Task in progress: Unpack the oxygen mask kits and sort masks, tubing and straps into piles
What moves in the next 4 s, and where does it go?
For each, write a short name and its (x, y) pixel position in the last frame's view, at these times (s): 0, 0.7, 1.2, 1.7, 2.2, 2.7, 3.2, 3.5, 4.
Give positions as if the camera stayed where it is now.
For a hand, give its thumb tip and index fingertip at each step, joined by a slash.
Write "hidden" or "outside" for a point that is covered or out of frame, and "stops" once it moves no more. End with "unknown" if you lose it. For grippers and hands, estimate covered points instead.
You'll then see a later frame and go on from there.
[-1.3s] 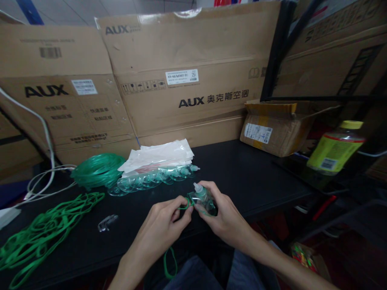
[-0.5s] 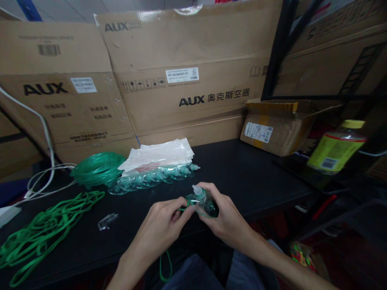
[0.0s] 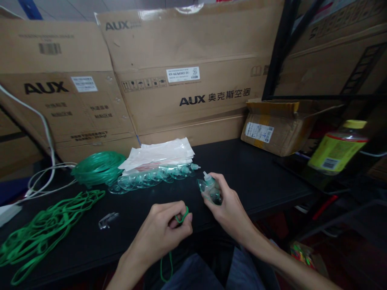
clear green oxygen mask: (210, 189) (208, 194) (207, 195) (205, 195) (203, 196) (191, 208) (193, 201) (196, 201) (197, 211)
green elastic strap: (169, 253) (51, 219) (72, 208) hidden hidden hidden hidden hidden hidden
metal nose clip: hidden hidden hidden hidden hidden (187, 215) (192, 201) (193, 202) (194, 213)
left hand: (188, 213)/(179, 227) (71, 189)/(60, 199) (87, 199)/(80, 191) (83, 200)/(85, 190) (198, 195)/(201, 203) (186, 193)/(192, 202) (195, 209)/(193, 193) (193, 210)/(190, 195) (185, 206)/(188, 207)
right hand: (204, 198)/(203, 181) (201, 202)/(201, 182) (201, 203)/(200, 182) (201, 203)/(196, 181) (198, 209)/(196, 172) (195, 209)/(188, 193) (200, 193)/(195, 194) (197, 207)/(189, 194) (195, 216)/(186, 204)

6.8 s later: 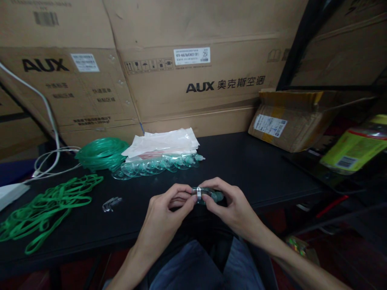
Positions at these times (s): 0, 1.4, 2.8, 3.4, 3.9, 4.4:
metal nose clip: (199, 195) (197, 201) (199, 195) (195, 194) (194, 194) (184, 189)
left hand: (196, 198)/(194, 195) (196, 198)/(194, 197) (195, 200)/(196, 192) (198, 202)/(199, 187) (197, 201)/(198, 187) (189, 194)/(191, 180)
right hand: (203, 197)/(199, 194) (200, 203)/(190, 186) (201, 196)/(192, 193) (201, 202)/(201, 189) (201, 201)/(197, 192) (199, 204)/(197, 195)

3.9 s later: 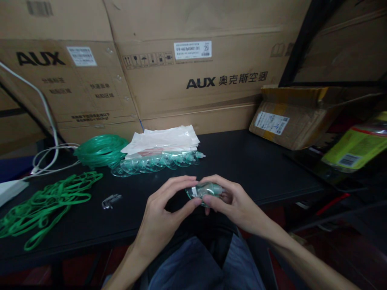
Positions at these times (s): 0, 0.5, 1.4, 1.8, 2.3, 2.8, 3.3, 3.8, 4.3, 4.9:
clear green oxygen mask: (205, 193) (204, 196) (204, 197) (202, 197) (202, 198) (202, 197) (203, 189) (199, 187) (202, 147) (201, 153)
metal nose clip: (194, 192) (184, 186) (186, 191) (141, 191) (112, 200) hidden hidden hidden hidden hidden
left hand: (198, 198)/(199, 185) (189, 192)/(191, 178) (190, 195)/(188, 191) (147, 201)/(147, 184) (117, 214)/(115, 188) (118, 212)/(124, 194) (195, 186)/(196, 185) (192, 189)/(190, 182) (188, 185)/(192, 188) (183, 155)/(185, 151)
right hand: (202, 198)/(198, 190) (200, 201)/(197, 193) (199, 202)/(196, 195) (198, 203)/(195, 194) (199, 204)/(196, 194) (199, 203)/(194, 191) (201, 205)/(194, 180) (203, 199)/(196, 180) (200, 143)/(196, 139) (200, 150)/(195, 150)

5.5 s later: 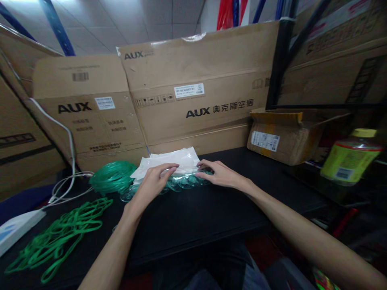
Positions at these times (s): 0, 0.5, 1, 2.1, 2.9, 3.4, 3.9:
clear green oxygen mask: (200, 172) (182, 178) (190, 176) (205, 177) (191, 180) (191, 180) (195, 180)
nested row of green oxygen masks: (169, 184) (161, 186) (167, 186) (174, 185) (162, 188) (161, 191) (161, 191)
left hand: (176, 168)/(180, 168) (160, 182)/(162, 178) (165, 184)/(168, 178) (171, 183)/(174, 178) (139, 185)/(144, 180) (164, 213)/(163, 217) (171, 206)/(170, 209)
right hand: (197, 175)/(194, 169) (177, 190)/(177, 177) (184, 185)/(184, 176) (204, 183)/(200, 173) (147, 213)/(141, 199) (192, 183)/(190, 180) (198, 182)/(199, 177)

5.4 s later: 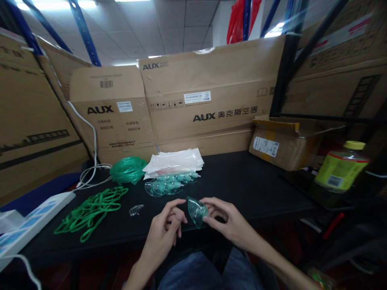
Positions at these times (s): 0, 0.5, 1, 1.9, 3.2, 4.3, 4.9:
clear green oxygen mask: (197, 211) (195, 208) (192, 214) (198, 210) (196, 208) (192, 205) (191, 203)
metal nose clip: hidden hidden hidden (138, 209) (165, 202) (186, 205) (184, 203)
left hand: (183, 213)/(186, 204) (186, 212)/(187, 209) (186, 210)/(185, 207) (143, 215)/(143, 203) (171, 208)/(169, 197) (188, 210)/(191, 196) (186, 208)/(186, 198)
right hand: (203, 221)/(197, 206) (204, 217)/(198, 204) (198, 222)/(193, 203) (195, 208)/(193, 204) (190, 204)/(192, 205) (187, 204)/(189, 202) (189, 209)/(187, 199)

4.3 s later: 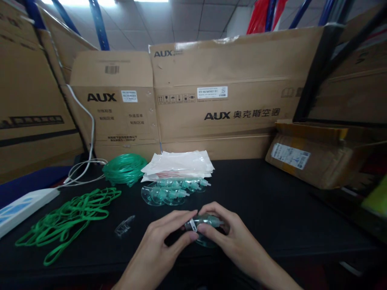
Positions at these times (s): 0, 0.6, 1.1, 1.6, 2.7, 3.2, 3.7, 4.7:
left hand: (196, 233)/(200, 212) (193, 229)/(194, 214) (192, 230)/(195, 214) (191, 224)/(193, 216) (191, 226)/(194, 219) stops
right hand: (197, 226)/(197, 221) (200, 233)/(196, 217) (203, 226)/(197, 218) (202, 228)/(196, 219) (202, 232)/(197, 220) (203, 233)/(196, 217) (203, 233)/(195, 215) (202, 244)/(197, 223)

